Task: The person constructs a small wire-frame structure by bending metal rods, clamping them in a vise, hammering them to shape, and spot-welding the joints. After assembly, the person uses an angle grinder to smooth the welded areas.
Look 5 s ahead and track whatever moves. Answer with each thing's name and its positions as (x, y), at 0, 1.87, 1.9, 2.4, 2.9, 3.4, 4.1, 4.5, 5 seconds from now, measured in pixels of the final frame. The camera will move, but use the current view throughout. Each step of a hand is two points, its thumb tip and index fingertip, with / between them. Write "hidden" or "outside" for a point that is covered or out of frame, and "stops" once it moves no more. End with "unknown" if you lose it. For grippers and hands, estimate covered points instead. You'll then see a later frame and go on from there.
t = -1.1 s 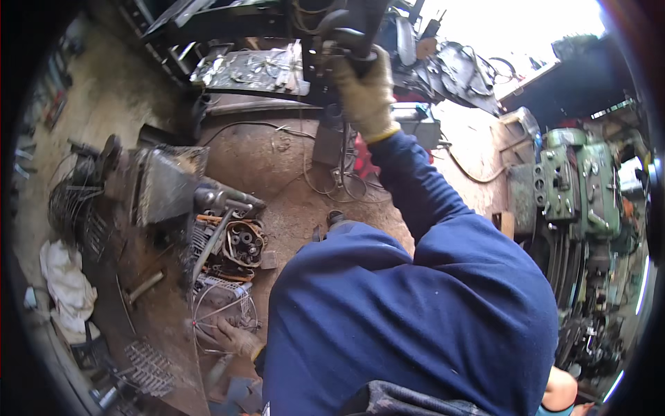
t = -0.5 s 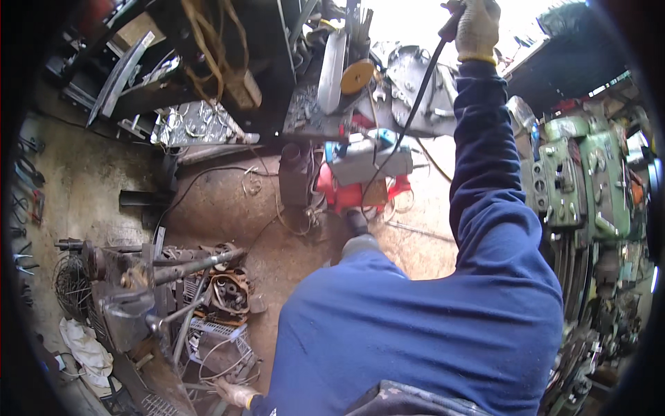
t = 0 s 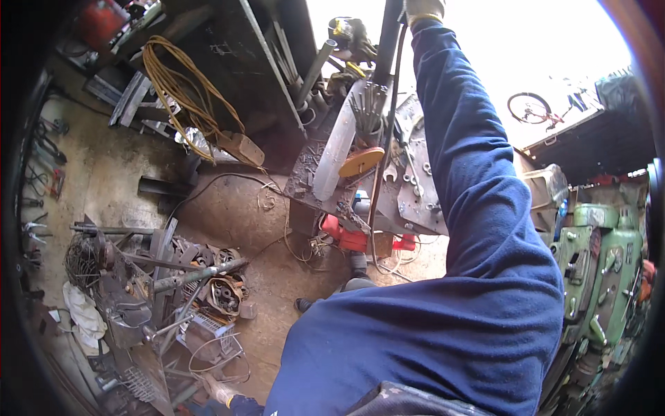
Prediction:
dome-shaped wire frame: (219, 360) (205, 402) (204, 402) (156, 380) (143, 360) (140, 363) (140, 360) (137, 359) (143, 385)
metal-handled hammer: hidden (140, 356) (140, 359) (103, 361) (112, 331) (126, 349) (107, 353) (109, 332) (115, 352)
left hand: (204, 374)/(203, 372) (202, 410)/(200, 405) (201, 410)/(199, 405) (157, 384)/(152, 381) (141, 365)/(136, 362) (138, 363)/(134, 358) (142, 362)/(133, 358) (145, 361)/(133, 358) (158, 392)/(147, 394)
right hand: outside (150, 356)/(148, 351) (150, 359)/(148, 355) (95, 368)/(91, 349) (135, 347)/(134, 329) (151, 368)/(151, 355) (129, 370)/(132, 358) (126, 349)/(134, 339) (130, 368)/(133, 355)

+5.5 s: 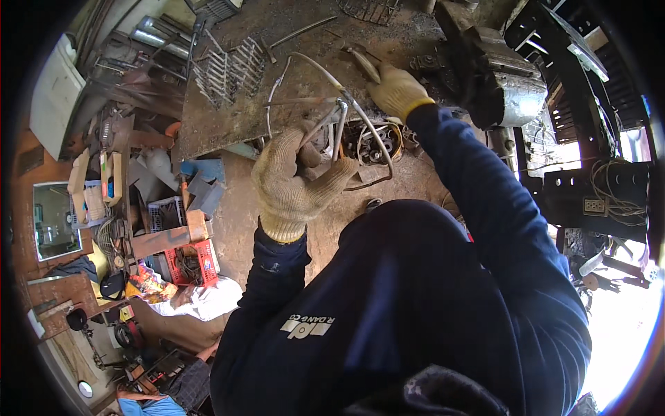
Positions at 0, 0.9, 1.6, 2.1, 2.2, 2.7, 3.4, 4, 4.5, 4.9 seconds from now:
dome-shaped wire frame: (327, 118) (390, 120) (409, 139) (427, 145) (427, 145) (425, 146) (424, 146) (429, 138) (432, 145) (435, 151)
metal-handled hammer: (364, 62) (362, 77) stops
left hand: (353, 160)/(312, 128) (407, 166)/(389, 135) (375, 145)/(388, 92) (404, 159)/(416, 115) (410, 164)/(415, 118) (410, 167)/(408, 129) (409, 167)/(400, 137) (415, 146)/(401, 120) (420, 153)/(405, 128) (421, 160)/(418, 126)
right hand: (369, 85)/(381, 73) (393, 145)/(408, 136) (420, 171)/(431, 151) (434, 179)/(448, 156) (434, 180)/(448, 155) (434, 172)/(449, 158) (428, 171)/(445, 153) (433, 149)/(445, 133) (434, 160)/(447, 143) (439, 161)/(455, 148)

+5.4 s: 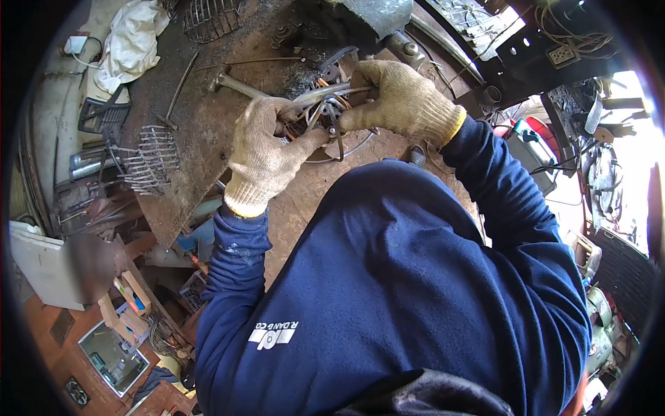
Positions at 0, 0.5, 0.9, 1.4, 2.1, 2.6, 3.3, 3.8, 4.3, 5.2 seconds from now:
dome-shaped wire frame: (330, 111) (329, 109) (330, 113) (322, 92) (388, 124) (483, 149) (521, 156) (510, 127) (521, 105) (528, 102)
left hand: (323, 135)/(296, 112) (326, 137)/(295, 117) (325, 141)/(296, 131) (311, 124)/(269, 122) (374, 163)/(336, 154) (463, 175)/(452, 154) (503, 182)/(505, 173) (496, 147)/(487, 136) (515, 124)/(515, 126) (526, 129)/(512, 128)
right hand: (340, 124)/(357, 98) (346, 123)/(357, 97) (352, 131)/(365, 103) (357, 109)/(339, 25) (413, 154)/(419, 79) (494, 177)/(494, 119) (536, 147)/(531, 133) (599, 166)/(595, 165) (626, 103)/(627, 108) unknown

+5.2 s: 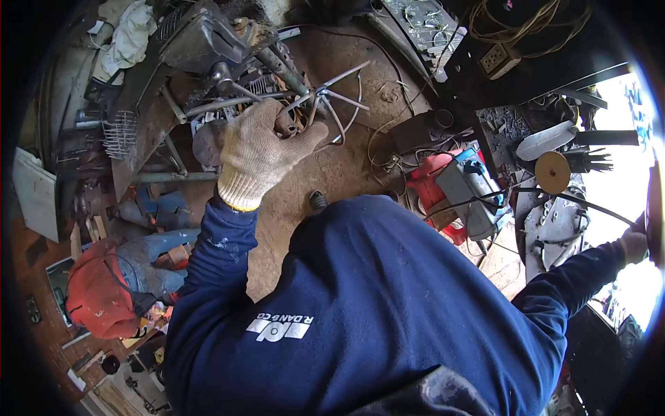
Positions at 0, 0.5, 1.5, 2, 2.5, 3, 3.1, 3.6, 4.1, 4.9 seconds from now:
dome-shaped wire frame: (325, 101) (250, 133) (200, 145) (191, 142) (163, 162) (161, 163) (161, 163) (160, 171) (162, 160) (168, 151)
welding electrode holder with cable: (642, 224) (534, 278) (421, 150) (427, 139) (415, 144) (216, 114) (190, 75) (174, 80) (169, 18) (192, 9)
left hand: (321, 131)/(281, 131) (245, 152)/(217, 151) (156, 160)/(157, 163) (149, 164)/(152, 170) (172, 178)/(151, 197) (165, 179)/(149, 189) (164, 180)/(148, 188) (162, 184)/(147, 193) (163, 174)/(146, 185) (167, 167)/(150, 177)

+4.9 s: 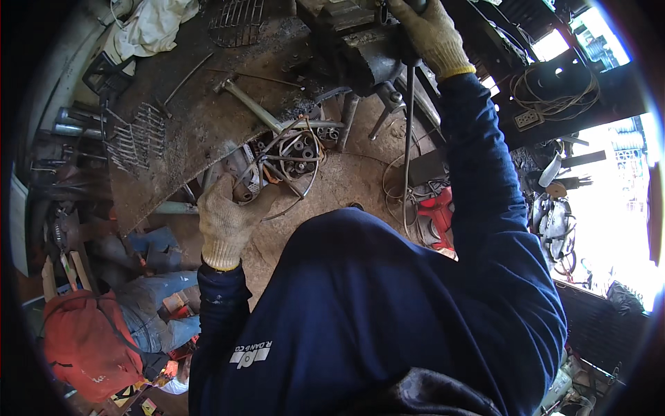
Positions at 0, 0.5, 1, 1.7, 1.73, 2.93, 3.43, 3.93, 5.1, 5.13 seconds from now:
dome-shaped wire frame: (277, 166) (268, 176) (273, 166) (261, 173) (260, 173) (254, 179) (260, 180) (253, 173) (247, 179) (247, 179)
welding electrode holder with cable: (407, 16) (420, 37) (422, 131) (481, 84) (483, 80) (401, 128) (464, 89) (473, 81) (439, 120) (445, 120)
steel vise handle: (380, 122) (380, 122) (380, 122) (439, 68) (435, 63) (397, 112) (431, 88) (421, 90) (406, 116) (414, 111)
left hand: (272, 190)/(238, 201) (258, 196)/(229, 211) (260, 187)/(226, 199) (250, 192)/(216, 208) (250, 192)/(216, 209) (238, 197)/(210, 210) (246, 197)/(213, 214) (244, 191)/(209, 208) (237, 196)/(209, 211) (238, 197)/(209, 212)
right hand: outside outside (426, 123)/(408, 120) (481, 88)/(455, 69) (481, 85)/(455, 67) (419, 121)/(382, 116) (475, 93)/(450, 72) (472, 101)/(448, 77) (454, 123)/(431, 105) (458, 124)/(437, 105)

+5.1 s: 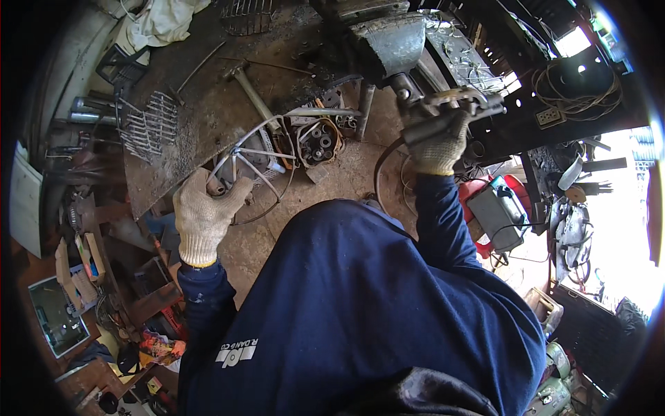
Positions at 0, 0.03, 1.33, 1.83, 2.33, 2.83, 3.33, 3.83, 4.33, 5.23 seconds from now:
dome-shaped wire frame: (253, 166) (253, 166) (275, 155) (278, 162) (281, 156) (278, 161) (274, 173) (269, 179) (258, 186) (266, 185)
welding electrode holder with cable: (455, 111) (461, 112) (501, 54) outside (439, 10) (446, 11) (427, 12) (410, 76) (407, 121) (446, 64)
steel vise handle: (421, 106) (429, 101) (350, 108) (350, 108) (350, 108) (350, 108) (350, 108) (345, 109) (378, 131) (380, 125)
left hand: (242, 183)/(214, 197) (243, 183)/(214, 198) (267, 166)/(234, 180) (269, 177)/(236, 192) (272, 169)/(241, 185) (270, 176)/(238, 188) (262, 184)/(236, 197) (262, 191)/(231, 204) (251, 197)/(223, 208) (256, 196)/(225, 209)
right hand: (470, 116)/(447, 95) (475, 116)/(454, 96) (495, 73)/(473, 49) outside/(426, 3) (415, 29)/(429, 21) (416, 28)/(434, 22) (404, 5)/outside (375, 109)/(402, 90) (380, 128)/(401, 104) (443, 75)/(443, 44)

